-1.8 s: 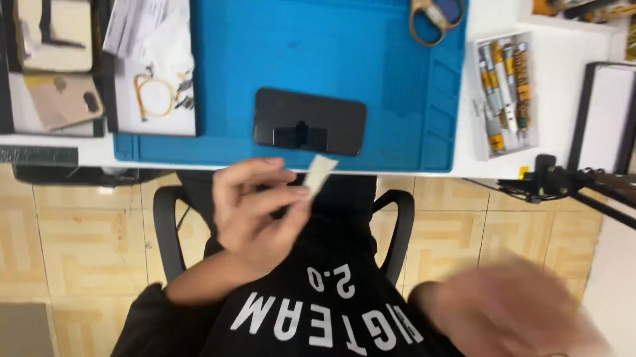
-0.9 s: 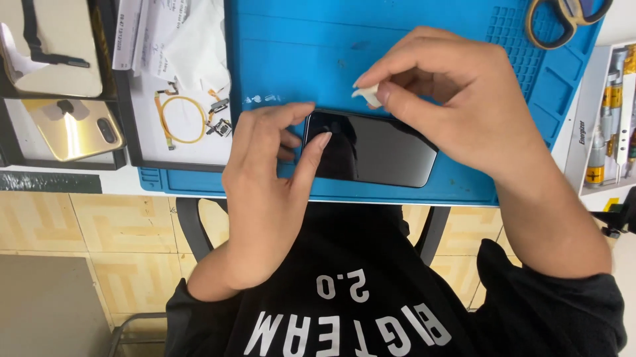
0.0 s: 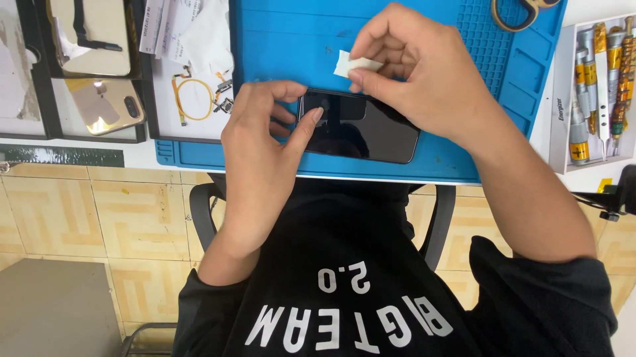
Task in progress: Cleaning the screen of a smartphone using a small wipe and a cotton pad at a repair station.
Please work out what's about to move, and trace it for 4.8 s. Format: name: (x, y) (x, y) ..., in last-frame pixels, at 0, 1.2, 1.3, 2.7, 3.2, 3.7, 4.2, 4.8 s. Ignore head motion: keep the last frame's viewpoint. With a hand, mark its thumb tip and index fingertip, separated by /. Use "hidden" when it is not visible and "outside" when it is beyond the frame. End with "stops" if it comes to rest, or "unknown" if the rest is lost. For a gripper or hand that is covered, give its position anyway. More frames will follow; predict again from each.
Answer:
small white wipe: (355, 65) (344, 64) (347, 64) (337, 63) stops
black smartphone: (358, 126) (357, 141) (354, 142) (368, 152) stops
left hand: (317, 111)/(302, 90) (327, 107)/(298, 85) (327, 105)/(298, 83) (319, 103)/(290, 81) (321, 98)/(294, 79) (320, 95)/(292, 78) unknown
right hand: (347, 76)/(353, 59) (341, 66)/(342, 26) (343, 66)/(345, 19) (335, 68)/(346, 22) (335, 68)/(346, 23) (336, 70)/(342, 23) (337, 67)/(337, 19) (337, 66)/(337, 18)

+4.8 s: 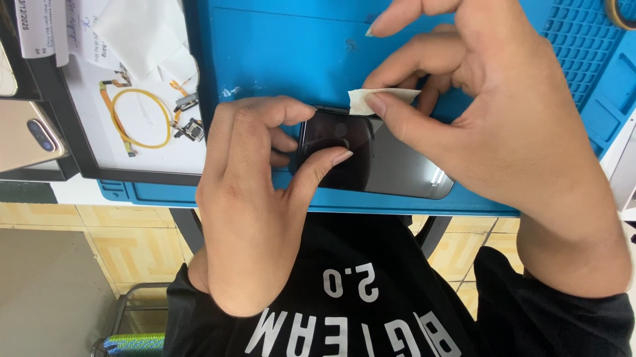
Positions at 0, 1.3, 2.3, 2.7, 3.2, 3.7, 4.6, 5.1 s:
small white wipe: (376, 100) (363, 101) (365, 101) (365, 103) (373, 114) (382, 123) stops
black smartphone: (376, 154) (372, 155) (375, 154) (376, 155) (383, 162) (392, 170) stops
left hand: (343, 141)/(300, 119) (340, 146)/(299, 119) (342, 142)/(301, 119) (345, 142)/(302, 121) (336, 155)/(350, 136) (326, 163)/(360, 153) (350, 170)/(317, 134) (351, 167)/(316, 135)
right hand: (373, 95)/(386, 22) (361, 95)/(381, 11) (357, 100)/(380, 24) (357, 103)/(380, 28) (364, 117)/(382, 36) (373, 129)/(388, 46) (371, 124)/(383, 39) (371, 125)/(385, 33)

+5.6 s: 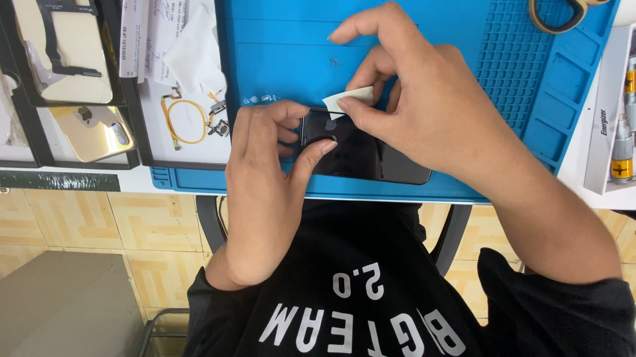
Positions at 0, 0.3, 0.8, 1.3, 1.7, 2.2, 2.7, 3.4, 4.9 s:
small white wipe: (346, 100) (345, 100) (345, 96) (420, 2) outside (425, 2) (420, 6) (410, 10) (397, 57)
left hand: (330, 138)/(302, 114) (330, 139)/(301, 115) (328, 139)/(300, 114) (326, 158)/(277, 110) (338, 166)/(337, 148) (336, 152)/(341, 134) (349, 189)/(320, 116) (322, 186)/(354, 110) (336, 140)/(300, 115)
right hand: (342, 107)/(339, 41) (341, 106)/(338, 40) (342, 101)/(337, 37) (423, 7)/outside outside outside outside outside (399, 56)/(408, 50)

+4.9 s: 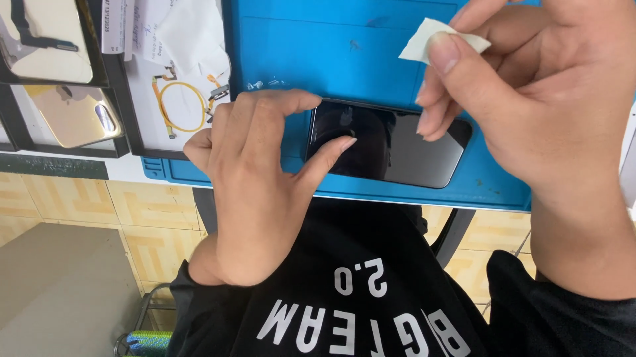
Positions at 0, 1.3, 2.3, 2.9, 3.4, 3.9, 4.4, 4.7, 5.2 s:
small white wipe: (437, 42) hidden (363, 68) (351, 82) (352, 86) stops
black smartphone: (388, 143) (374, 137) stops
left hand: (351, 137)/(311, 106) (346, 129)/(298, 111) (343, 120)/(296, 101) (344, 121)/(297, 99) stops
right hand: (440, 40)/(453, 33) (428, 51)/(419, 28) (372, 64)/(380, 44) (366, 77)/(367, 64) stops

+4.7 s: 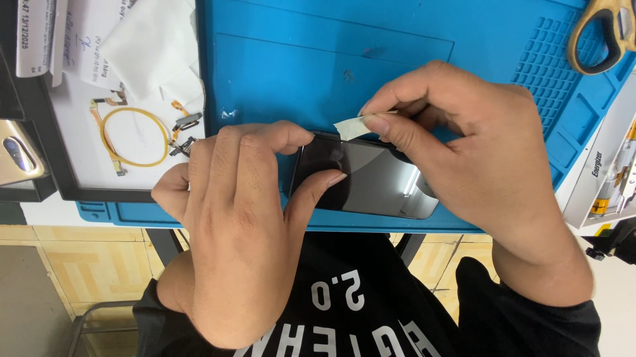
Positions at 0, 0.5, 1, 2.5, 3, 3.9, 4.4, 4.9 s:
right hand: (371, 120)/(370, 110) (371, 120)/(369, 109) (371, 118)/(370, 112) (371, 116)/(370, 105) (371, 115)/(370, 105) (367, 120)/(363, 108) (370, 127)/(365, 83) (368, 128)/(364, 121)

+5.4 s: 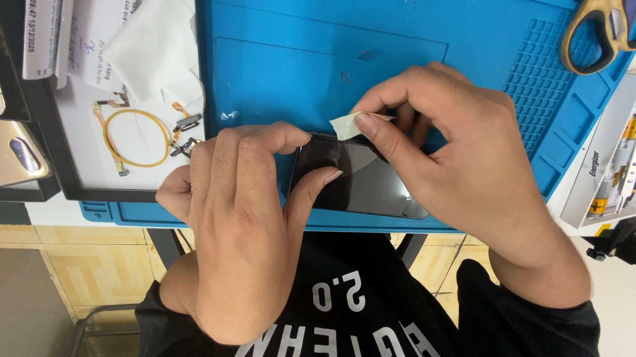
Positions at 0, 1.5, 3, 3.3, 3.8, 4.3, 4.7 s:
left hand: (341, 164)/(294, 145) (353, 205)/(294, 146) stops

